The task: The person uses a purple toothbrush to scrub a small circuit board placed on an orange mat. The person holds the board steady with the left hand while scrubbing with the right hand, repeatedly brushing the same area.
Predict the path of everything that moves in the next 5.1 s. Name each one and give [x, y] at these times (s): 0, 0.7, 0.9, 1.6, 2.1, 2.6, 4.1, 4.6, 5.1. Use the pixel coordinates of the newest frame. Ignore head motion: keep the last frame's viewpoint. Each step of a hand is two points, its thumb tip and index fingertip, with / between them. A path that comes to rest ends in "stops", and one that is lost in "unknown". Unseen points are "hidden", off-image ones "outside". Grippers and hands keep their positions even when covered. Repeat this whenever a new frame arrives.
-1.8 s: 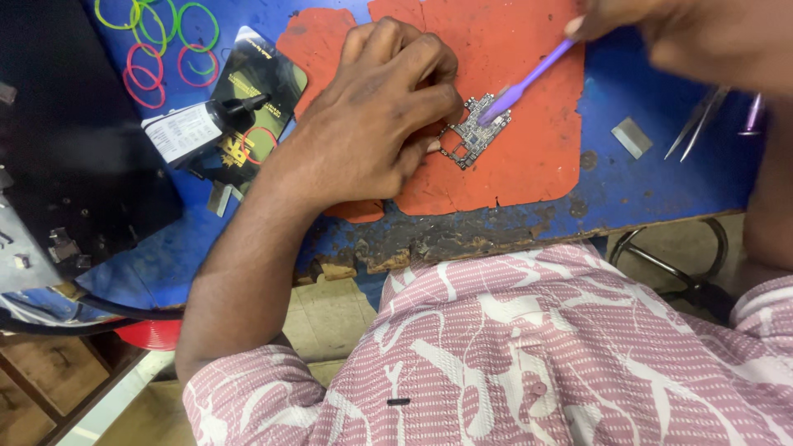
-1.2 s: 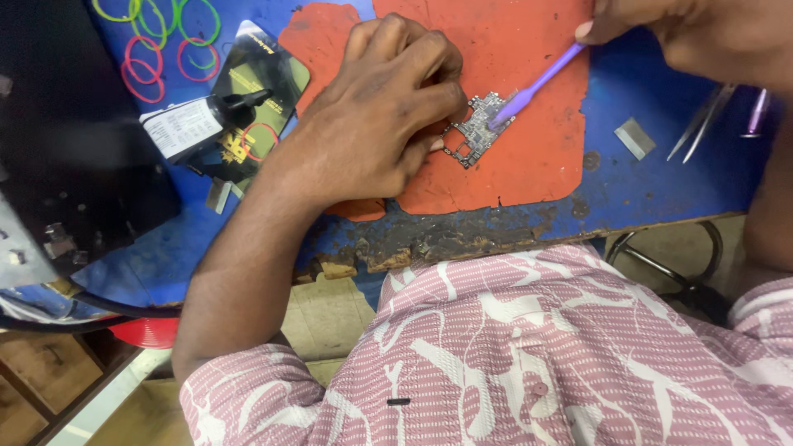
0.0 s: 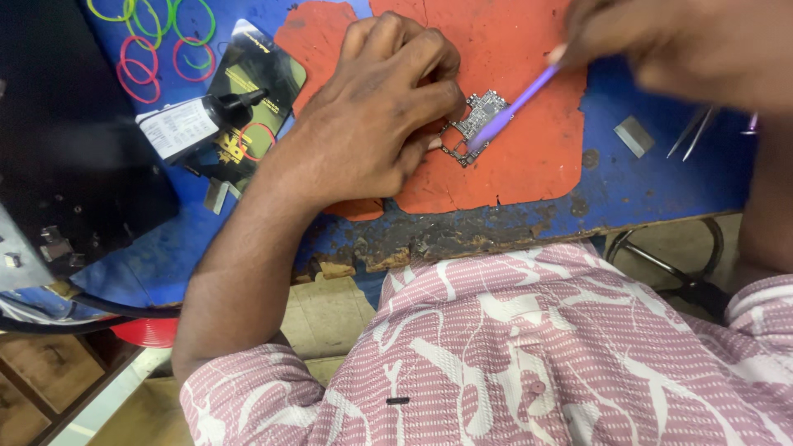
purple toothbrush: [533, 90] [540, 65] [499, 104] [513, 85] [506, 92] hidden [538, 91] [511, 90] [510, 74]
right hand: [620, 64]/[566, 60] [600, 57]/[551, 51] [617, 78]/[548, 71] [614, 61]/[559, 62] [610, 67]/[551, 53] unknown

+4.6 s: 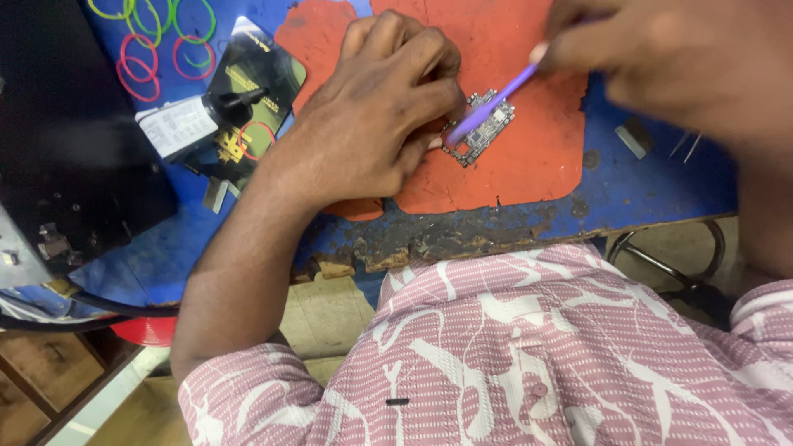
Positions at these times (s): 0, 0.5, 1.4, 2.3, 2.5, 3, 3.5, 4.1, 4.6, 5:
purple toothbrush: [512, 88] [511, 72] [510, 34] [445, 113] [436, 91] [431, 88] [441, 96] [439, 81] [444, 88] [454, 89]
left hand: [427, 141]/[441, 120] [424, 143]/[441, 123] [470, 101]/[478, 69] [406, 107]/[403, 101] [403, 89]/[406, 85] [406, 86]/[405, 84] [404, 84]/[402, 88] [403, 85]/[412, 78] [408, 87]/[404, 83] [425, 85]/[425, 77]

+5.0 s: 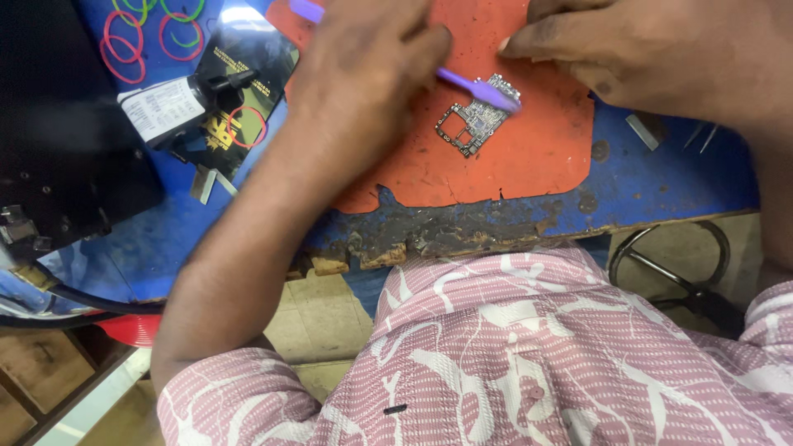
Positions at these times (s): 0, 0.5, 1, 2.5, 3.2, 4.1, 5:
purple toothbrush: [451, 77] [447, 67] [442, 90] [431, 90] [440, 93] [449, 91] [457, 89]
left hand: [422, 73]/[422, 63] [420, 71]/[421, 68] [408, 80]/[416, 71] [399, 82]/[396, 76] [406, 86]/[403, 79] [412, 80]/[410, 83] [411, 73]/[414, 69]

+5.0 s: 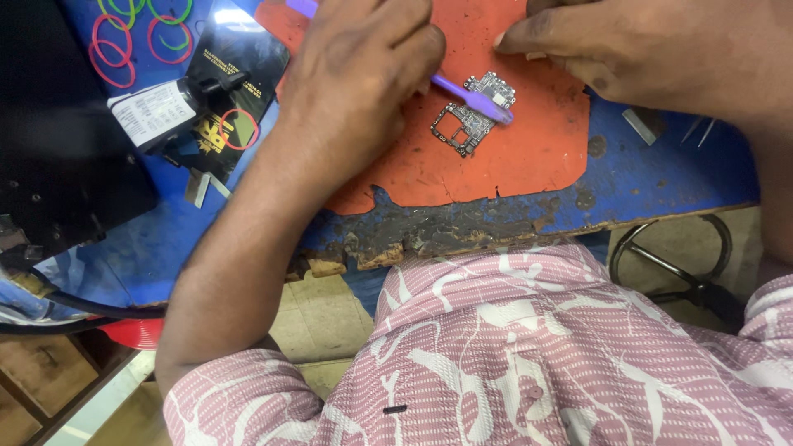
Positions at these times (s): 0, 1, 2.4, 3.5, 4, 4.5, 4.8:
purple toothbrush: [446, 84] [444, 66] [433, 77] [427, 87] [441, 105] stops
left hand: [398, 69]/[401, 64] [402, 63]/[402, 59] [400, 74]/[395, 68] [399, 82]/[389, 78] [405, 91]/[398, 86] [402, 93]/[391, 89] [407, 97]/[396, 92]
right hand: [564, 55]/[515, 33] [567, 63]/[519, 40] [565, 66]/[522, 43] [567, 62]/[520, 41] [571, 74]/[517, 52] [569, 70]/[520, 48] [570, 68]/[522, 44]

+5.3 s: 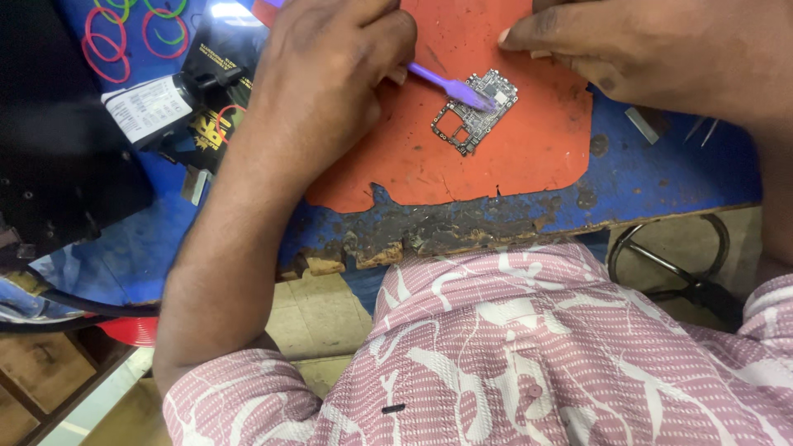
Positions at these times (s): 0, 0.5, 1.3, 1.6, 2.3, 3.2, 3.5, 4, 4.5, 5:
purple toothbrush: [426, 74] [452, 93] [446, 81] [450, 80] [455, 97] [453, 106] [450, 109] [444, 98] [429, 87] [442, 102]
left hand: [393, 75]/[388, 71] [417, 84]/[404, 79] [411, 71]/[404, 72] [416, 72]/[408, 70] [419, 84]/[408, 77] [416, 87]/[412, 83] [414, 90]/[412, 83] [412, 86]/[404, 81] [400, 84]/[394, 80] [405, 86]/[400, 82]

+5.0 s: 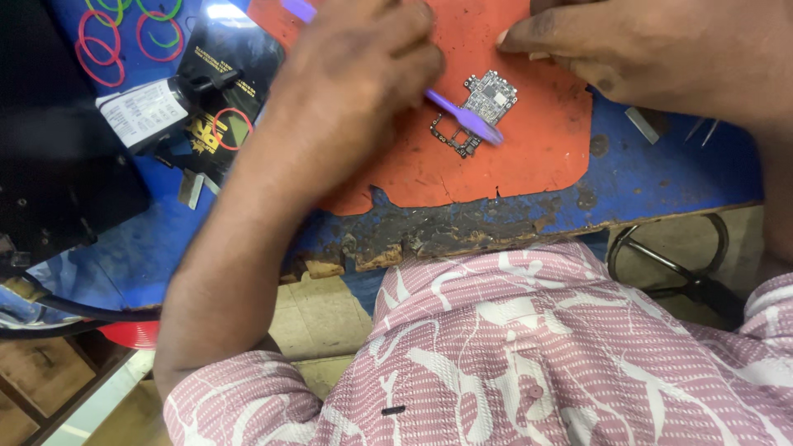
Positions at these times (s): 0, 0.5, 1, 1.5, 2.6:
purple toothbrush: [440, 100] [438, 94] [430, 72] [448, 78] [459, 89]
left hand: [403, 84]/[397, 80] [405, 81]/[399, 77] [401, 71]/[399, 68] [414, 71]/[411, 68] [422, 74]/[414, 69]

